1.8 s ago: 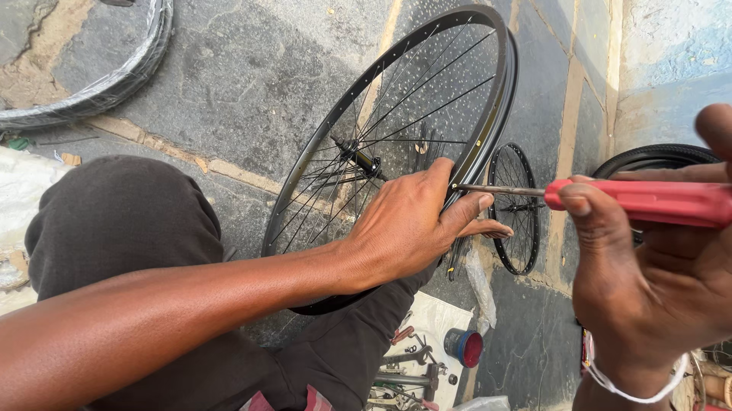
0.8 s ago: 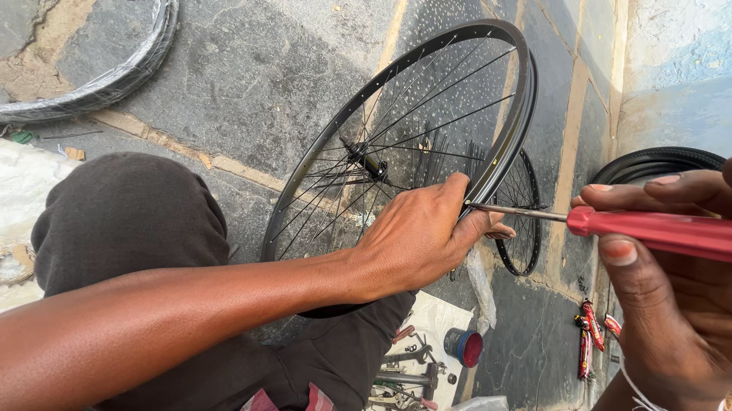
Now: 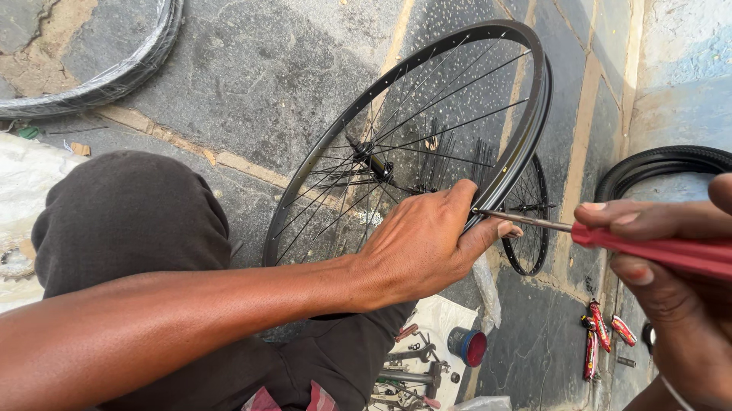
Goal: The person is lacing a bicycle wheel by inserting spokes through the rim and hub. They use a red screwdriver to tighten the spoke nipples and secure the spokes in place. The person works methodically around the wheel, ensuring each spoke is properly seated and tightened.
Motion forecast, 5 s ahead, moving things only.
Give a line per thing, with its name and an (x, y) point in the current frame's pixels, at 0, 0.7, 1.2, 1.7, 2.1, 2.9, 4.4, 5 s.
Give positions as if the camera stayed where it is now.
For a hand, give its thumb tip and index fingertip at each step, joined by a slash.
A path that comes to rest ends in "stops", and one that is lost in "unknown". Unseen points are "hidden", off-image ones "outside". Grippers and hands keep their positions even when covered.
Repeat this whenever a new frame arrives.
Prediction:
red-handled screwdriver: (620, 241) (623, 226) (622, 218) (631, 217) (626, 220) (625, 220) (621, 230) (619, 256)
left hand: (509, 233)/(465, 225) (493, 211)/(455, 204) (498, 222)/(460, 217) (488, 210)/(457, 207) (490, 210)/(459, 207) (495, 214)/(459, 212) (500, 219)/(461, 213) (490, 222)/(446, 208)
right hand: (625, 246)/(645, 222) (615, 248)/(690, 162) (603, 225)/(678, 175) (621, 218)/(728, 144) (619, 225)/(724, 153) (609, 231)/(717, 142) (598, 237)/(657, 193) (593, 259)/(687, 227)

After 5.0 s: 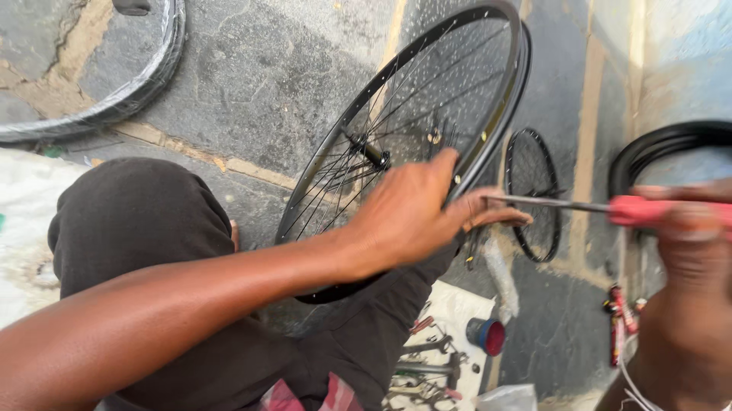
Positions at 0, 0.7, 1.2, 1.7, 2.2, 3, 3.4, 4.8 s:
black spoked bicycle wheel: (383, 153) (432, 157) (444, 159) (433, 139) (426, 147) (423, 145) (425, 151) (390, 157)
red-handled screwdriver: (627, 210) (333, 263) (326, 268) (319, 272) (312, 277) stops
left hand: (494, 194)/(452, 186) (397, 88)/(387, 66) (421, 150)/(392, 106) (399, 189)/(388, 140) (408, 188)/(392, 157) (407, 217)/(389, 185) (413, 222)/(403, 180) (437, 228)/(421, 188)
right hand: (594, 214)/(690, 167) (327, 267)/(341, 256) (359, 190)/(377, 176) (349, 141)/(363, 125) (351, 225)/(359, 218) (346, 204)/(347, 205) (347, 199)/(354, 199) (476, 186)/(508, 163)

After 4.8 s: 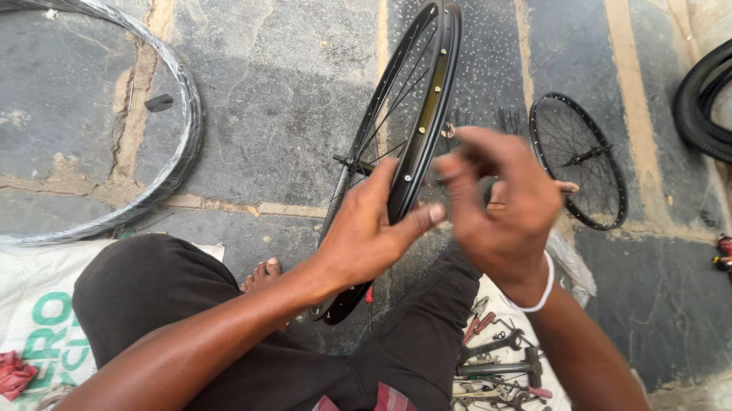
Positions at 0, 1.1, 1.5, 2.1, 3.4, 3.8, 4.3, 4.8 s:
black spoked bicycle wheel: (377, 166) (434, 172) (431, 172) (436, 178) (425, 154) (434, 151) (439, 151) (445, 151)
left hand: (435, 215)/(416, 183) (355, 171)/(349, 145) (348, 174)/(345, 145) (356, 177)/(353, 147) (405, 195)/(372, 132) (417, 197)/(382, 129) (433, 194)/(396, 128) (432, 196)/(399, 129)
right hand: (444, 169)/(464, 140) (364, 191)/(350, 162) (345, 174)/(319, 181) (338, 183)/(317, 179) (370, 191)/(392, 164) (362, 185)/(365, 192) (372, 184)/(379, 179) (378, 179)/(375, 191)

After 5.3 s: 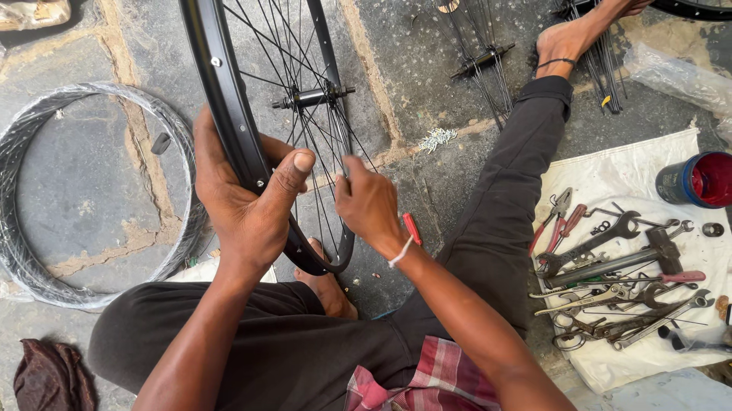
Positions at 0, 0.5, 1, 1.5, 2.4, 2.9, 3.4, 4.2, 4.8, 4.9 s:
black spoked bicycle wheel: (300, 98) (305, 104) (274, 114) (272, 85) (243, 135) (252, 140) (249, 133) (292, 112) (305, 113) (312, 113)
left hand: (308, 153)/(239, 96) (339, 152)/(314, 112) (316, 170)/(274, 147) (318, 160)/(278, 130) (326, 156)/(279, 118) (334, 156)/(303, 113) (315, 158)/(290, 121) (177, 154)/(177, 117) (185, 154)/(188, 117) (187, 154)/(190, 117)
right hand: (337, 178)/(341, 163) (309, 117)/(299, 92) (434, 166)/(446, 162) (426, 154)/(433, 152) (259, 121)/(207, 56) (269, 131)/(226, 95) (275, 131)/(286, 116) (222, 181)/(203, 163) (226, 142)/(211, 170) (235, 130)/(218, 165)

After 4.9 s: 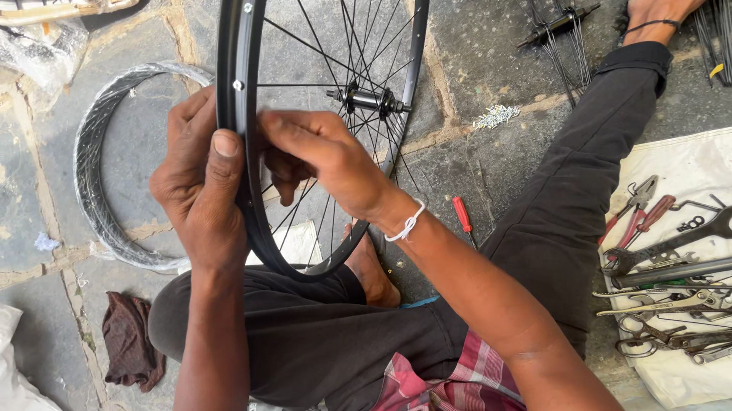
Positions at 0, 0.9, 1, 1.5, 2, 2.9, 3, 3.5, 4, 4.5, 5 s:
black spoked bicycle wheel: (355, 99) (348, 101) (348, 101) (326, 71) (308, 97) (293, 94) (289, 100) (274, 127) (273, 133) (273, 129) (362, 97)
left hand: (227, 145)/(231, 105) (226, 145)/(230, 104) (218, 146)/(219, 96) (310, 140)/(270, 109) (325, 180)/(279, 157) (347, 187)/(321, 160) (354, 192)/(330, 164) (352, 195)/(330, 157) (353, 197)/(333, 155) (268, 165)/(254, 121) (250, 173)/(251, 139)
right hand: (274, 119)/(258, 155) (266, 133)/(239, 155) (256, 149)/(239, 155) (331, 106)/(340, 100) (462, 131)/(470, 122) (463, 153)/(475, 154) (458, 149)/(461, 152) (329, 163)/(299, 143) (313, 180)/(253, 136) (323, 153)/(304, 142) (275, 168)/(256, 174)

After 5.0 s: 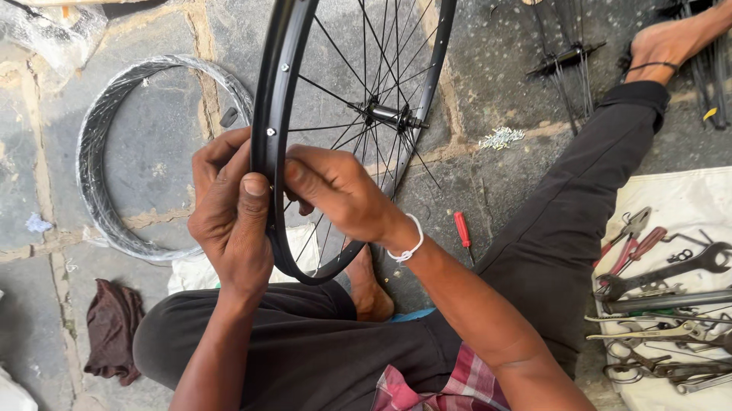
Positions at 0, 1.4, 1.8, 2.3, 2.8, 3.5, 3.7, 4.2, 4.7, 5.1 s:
black spoked bicycle wheel: (375, 114) (352, 99) (356, 93) (357, 95) (357, 100) (349, 107) (344, 108) (343, 114) stops
left hand: (262, 181)/(264, 146) (367, 168)/(325, 139) (365, 163)/(327, 132) (371, 173)/(330, 128) (368, 168)/(322, 117) (353, 160)/(312, 114) (349, 155)/(310, 112) (347, 157)/(308, 113) (342, 155)/(304, 115) (341, 157)/(304, 114)
right hand: (284, 174)/(265, 179) (410, 145)/(408, 146) (407, 140)/(399, 150) (376, 126)/(389, 123) (395, 137)/(406, 134) (397, 152)/(404, 142) (396, 152)/(402, 147) (411, 169)/(428, 126) (406, 168)/(399, 166) (413, 178)/(432, 141)

